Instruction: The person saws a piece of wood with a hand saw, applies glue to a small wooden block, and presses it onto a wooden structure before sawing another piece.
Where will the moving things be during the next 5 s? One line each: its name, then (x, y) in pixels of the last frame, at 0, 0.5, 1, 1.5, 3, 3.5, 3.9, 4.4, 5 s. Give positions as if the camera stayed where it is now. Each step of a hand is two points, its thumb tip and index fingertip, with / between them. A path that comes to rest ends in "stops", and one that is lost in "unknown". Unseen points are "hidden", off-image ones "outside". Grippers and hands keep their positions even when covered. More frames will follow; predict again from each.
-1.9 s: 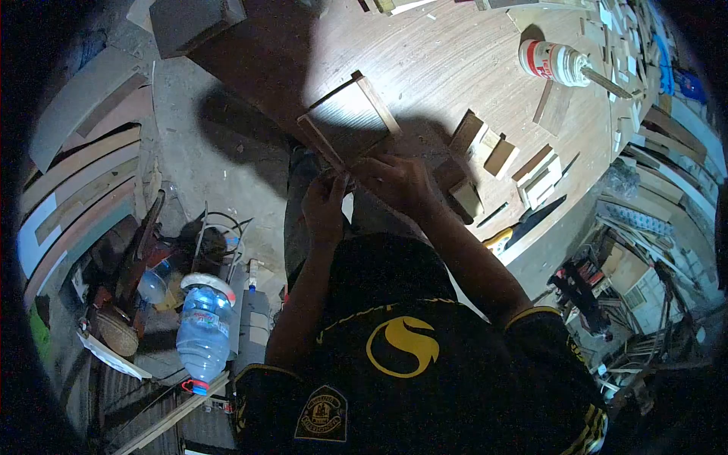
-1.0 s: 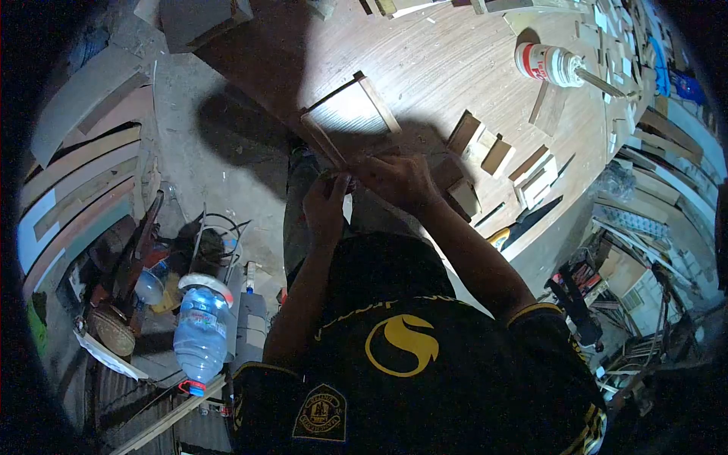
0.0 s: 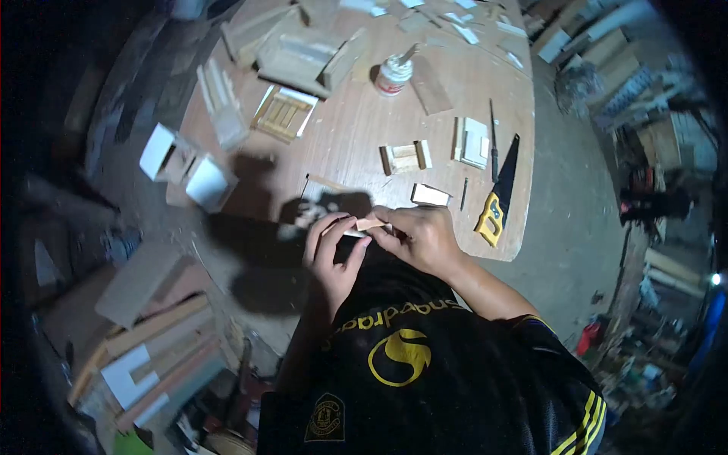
small wooden strip: (371, 224) (460, 259) (562, 313) (578, 327) (583, 328) (584, 330) (582, 343) (576, 352) (567, 354)
left hand: (364, 239)/(350, 220) (437, 270)/(439, 240) (540, 319)/(558, 297) (570, 327)/(576, 311) (579, 324)/(581, 315) (575, 335)/(581, 319) (578, 343)/(589, 331) (571, 353)/(583, 343) (562, 357)/(575, 348)
right hand: (378, 230)/(377, 214) (469, 275)/(482, 258) (559, 318)/(572, 311) (576, 329)/(586, 327) (583, 327)/(591, 325) (577, 342)/(593, 336) (582, 350)/(593, 345) (580, 351)/(591, 350) (569, 355)/(581, 349)

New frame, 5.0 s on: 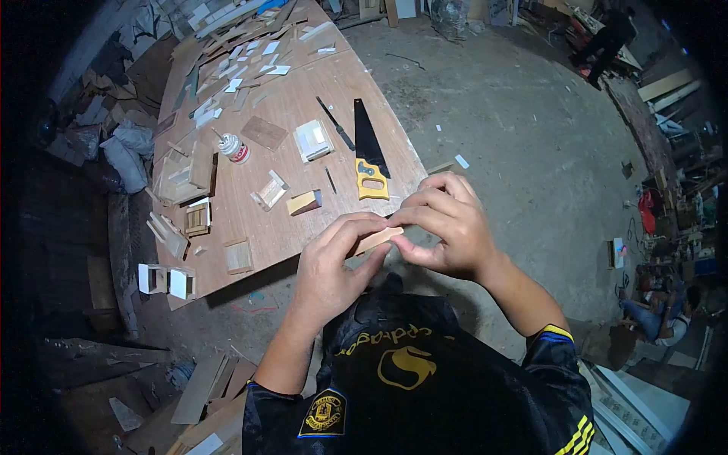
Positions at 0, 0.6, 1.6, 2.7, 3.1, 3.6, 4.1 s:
small wooden strip: (378, 239) (378, 242) (360, 186) hidden hidden hidden hidden
hand saw with yellow handle: (369, 150) (369, 150) (368, 148) (439, 133) (454, 137) (430, 135) (425, 135)
left hand: (385, 249)/(382, 224) (387, 246)/(381, 228) (365, 187)/(360, 178) (391, 155)/(392, 148) (413, 142)/(413, 135) (412, 140)/(410, 136) (409, 145)/(408, 142)
right hand: (404, 239)/(401, 218) (402, 243)/(400, 224) (388, 198)/(387, 182) (453, 154)/(455, 150) (473, 154)/(474, 151) (449, 147)/(452, 145) (441, 145)/(446, 147)

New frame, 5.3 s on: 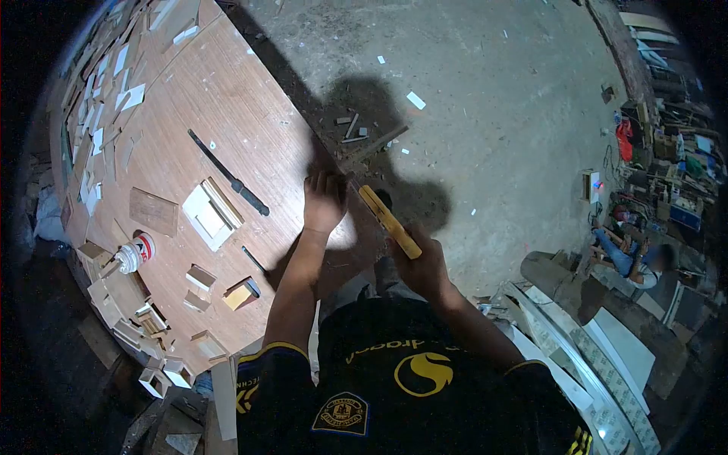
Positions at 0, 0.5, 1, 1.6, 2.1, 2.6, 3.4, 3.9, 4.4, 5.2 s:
hand saw with yellow handle: (364, 190) (361, 189) (364, 193) (364, 193) (367, 188) (367, 189) (404, 246) (403, 238) (407, 236) (394, 224)
left hand: (345, 184)/(340, 181) (340, 185)/(332, 165) (341, 174)/(333, 163) (339, 170)/(322, 155) (339, 168)/(319, 149) (336, 169)/(321, 156) (341, 170)/(325, 160) (340, 166)/(326, 150) (329, 163)/(315, 148) (327, 160)/(318, 151)
right hand: (390, 240)/(398, 232) (385, 241)/(394, 234) (387, 244)/(397, 242) (389, 246)/(398, 243) (391, 241)/(403, 240) (394, 243)/(403, 238) (430, 302)/(441, 299) (429, 300)/(442, 294) (433, 299)/(446, 292) (429, 293)/(441, 286)

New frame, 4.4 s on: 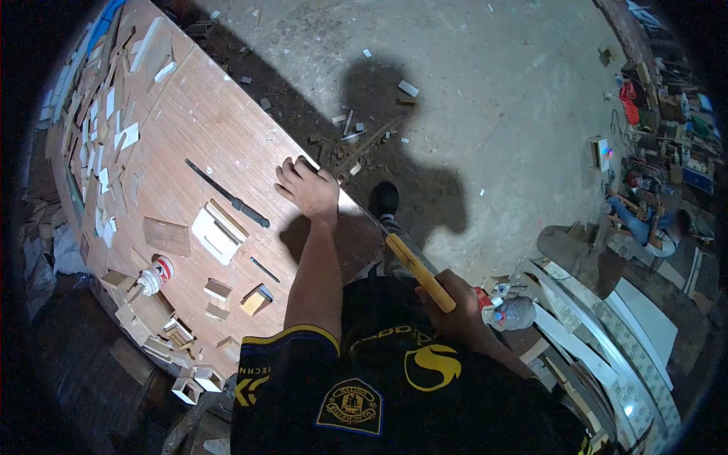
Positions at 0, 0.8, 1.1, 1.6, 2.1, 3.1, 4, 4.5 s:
hand saw with yellow handle: (388, 235) (372, 226) (382, 196) (346, 187) (346, 187) (347, 191) (340, 191) (394, 254)
left hand: (316, 171)/(301, 159) (315, 168)/(305, 161) (312, 165)/(302, 156) (311, 169)/(291, 153) (331, 166)/(298, 153) (322, 167)/(299, 151) (315, 165)/(304, 156) (321, 161)/(308, 159)
right hand: (418, 294)/(430, 286) (409, 290)/(420, 283) (417, 271)/(423, 270) (378, 227)/(384, 231) (374, 233)/(385, 232) (376, 235)/(386, 234) (364, 241)/(376, 239) (409, 311)/(420, 298)

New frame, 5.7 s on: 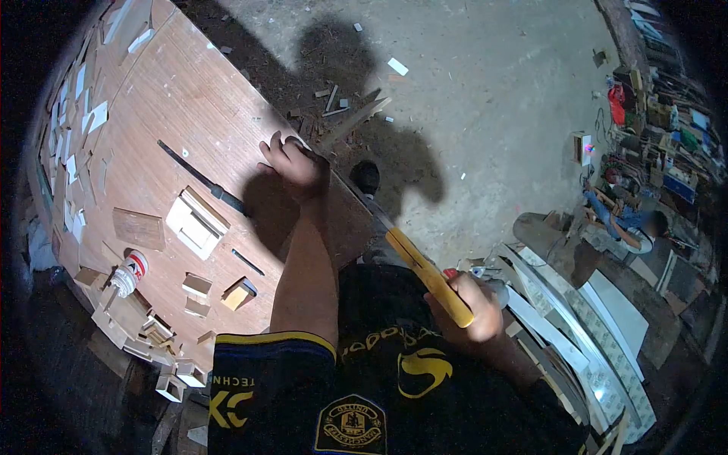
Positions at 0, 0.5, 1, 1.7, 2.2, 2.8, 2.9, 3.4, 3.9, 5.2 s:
hand saw with yellow handle: (389, 231) (397, 226) (424, 219) (357, 174) (354, 175) (367, 192) (366, 188) (377, 197) (376, 198) (356, 186)
left hand: (297, 142)/(285, 132) (296, 137)/(289, 133) (303, 136)/(298, 133) (310, 133)/(296, 130) (310, 132)/(298, 132) (317, 132)/(297, 131) (324, 129)/(301, 129) (324, 130)/(299, 132) (327, 128)/(301, 132) (296, 133)/(290, 133)
right hand: (426, 306)/(440, 290) (433, 300)/(447, 293) (449, 293)/(463, 288) (391, 227)/(403, 225) (390, 229)/(402, 227) (400, 245)/(412, 245) (402, 246)/(414, 245) (411, 253)/(424, 249) (414, 258)/(429, 255) (390, 246)/(404, 241)

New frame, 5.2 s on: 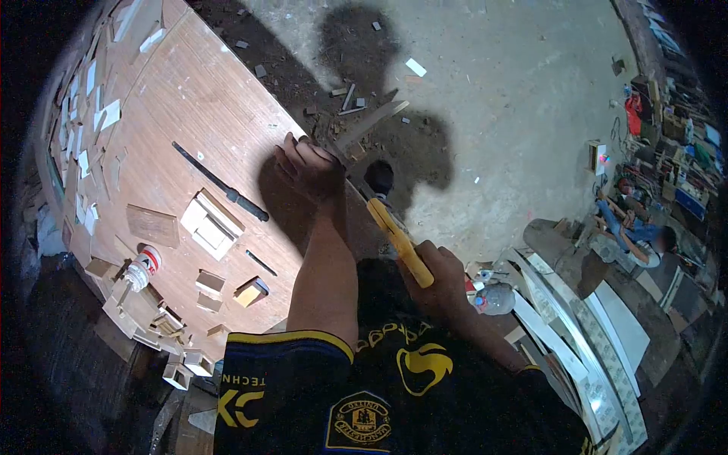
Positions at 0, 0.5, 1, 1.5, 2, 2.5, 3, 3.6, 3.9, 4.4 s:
hand saw with yellow handle: (371, 202) (373, 200) (376, 199) (370, 200) (384, 217) (365, 193) (374, 200) (366, 187) stops
right hand: (401, 263)/(414, 258) (403, 262)/(416, 255) (409, 260)/(424, 254) (404, 272)/(421, 265) (415, 285)/(430, 274) (406, 265)/(419, 253) (410, 274)/(425, 260) (403, 255)/(417, 247) stops

